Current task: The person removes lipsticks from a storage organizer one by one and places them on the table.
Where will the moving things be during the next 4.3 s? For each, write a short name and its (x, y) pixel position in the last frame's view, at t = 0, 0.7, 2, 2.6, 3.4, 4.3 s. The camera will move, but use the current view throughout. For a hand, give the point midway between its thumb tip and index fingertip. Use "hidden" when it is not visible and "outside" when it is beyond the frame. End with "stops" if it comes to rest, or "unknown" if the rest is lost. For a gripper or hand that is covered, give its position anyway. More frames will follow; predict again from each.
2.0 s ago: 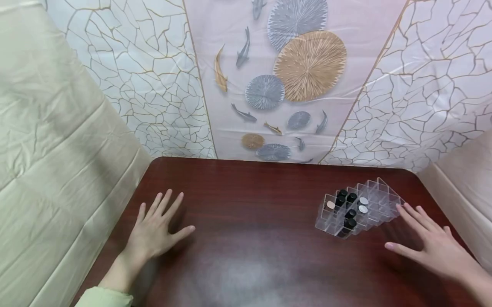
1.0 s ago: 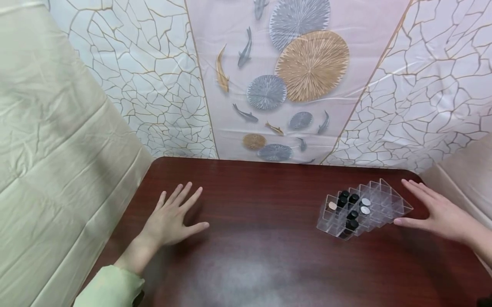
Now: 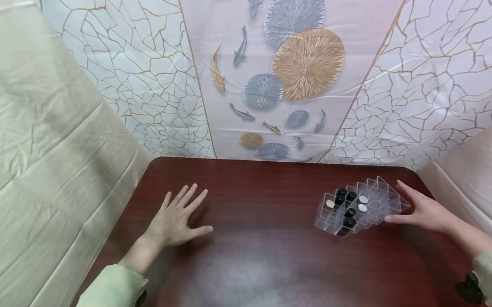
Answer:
clear plastic lipstick organizer: (361, 207) (361, 207) (340, 210) (328, 212) (310, 213) (306, 212)
square rose-gold lipstick: (329, 206) (329, 206) (305, 202) (292, 202) (274, 201) (271, 201)
round black lipstick: (347, 225) (347, 225) (319, 223) (306, 223) (284, 223) (281, 224)
round black lipstick: (339, 200) (339, 200) (318, 198) (305, 199) (288, 199) (284, 199)
left hand: (215, 207) (218, 208) (227, 208) unknown
right hand: (394, 197) (391, 199) (374, 209) (363, 212) (347, 215) (349, 209)

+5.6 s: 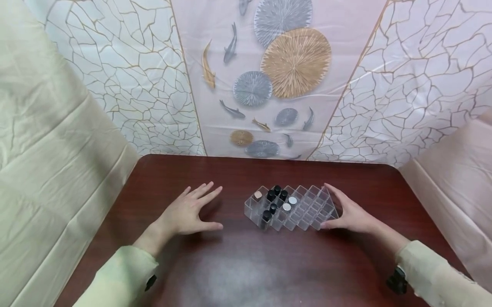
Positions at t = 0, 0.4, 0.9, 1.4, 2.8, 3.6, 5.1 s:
clear plastic lipstick organizer: (291, 208) (287, 208) (281, 206) (274, 204) (265, 199) stops
square rose-gold lipstick: (258, 196) (254, 196) (248, 193) (242, 190) (234, 185) stops
round black lipstick: (266, 219) (262, 218) (255, 214) (248, 211) (238, 205) stops
round black lipstick: (271, 195) (267, 195) (261, 192) (255, 189) (247, 185) stops
right hand: (327, 203) (323, 203) (316, 201) (310, 199) (305, 195) stops

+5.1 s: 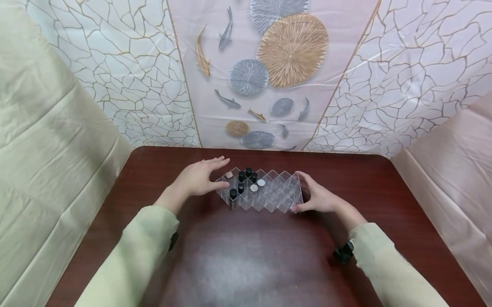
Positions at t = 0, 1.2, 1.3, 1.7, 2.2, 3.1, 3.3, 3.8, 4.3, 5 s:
square rose-gold lipstick: (229, 177) (229, 177) (230, 176) (230, 177) (229, 173) (226, 165) (224, 164) (216, 177) (211, 198) (216, 220)
left hand: (234, 172) (235, 174) (236, 175) (236, 174) (235, 169) (232, 159) (230, 159) (221, 171) (217, 191) (222, 212)

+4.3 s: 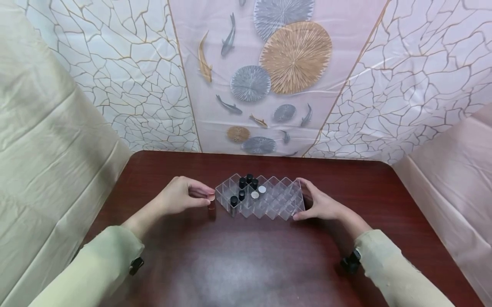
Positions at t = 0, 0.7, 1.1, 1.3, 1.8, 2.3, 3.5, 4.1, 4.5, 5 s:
square rose-gold lipstick: (211, 205) (216, 227) (218, 235) stops
left hand: (218, 197) (222, 219) (224, 227) (223, 229) (222, 231) (222, 232) (225, 204) (232, 183) (235, 180) (240, 192)

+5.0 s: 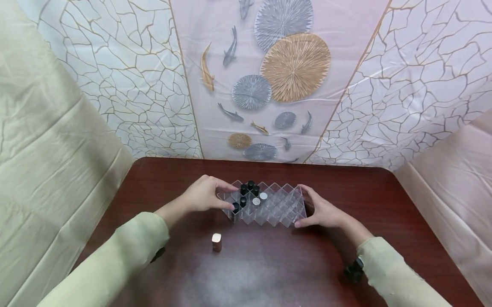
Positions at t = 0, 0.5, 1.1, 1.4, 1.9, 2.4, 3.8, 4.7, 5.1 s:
round black lipstick: (236, 210) (236, 210) (235, 208) (236, 209) (236, 208) (236, 203) (237, 225) (236, 240) (236, 242)
left hand: (241, 198) (242, 204) (242, 205) (244, 205) (244, 203) (243, 198) (245, 220) (245, 236) (245, 236)

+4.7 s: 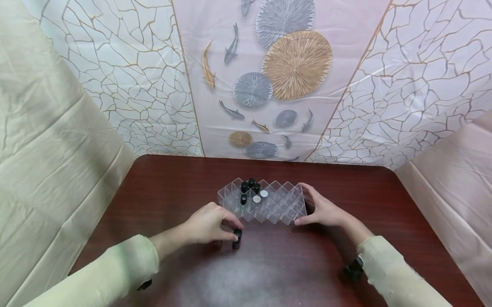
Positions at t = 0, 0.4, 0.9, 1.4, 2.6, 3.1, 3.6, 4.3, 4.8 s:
left hand: (245, 233) (245, 234) (245, 235) (247, 219) (245, 182) (249, 182) stops

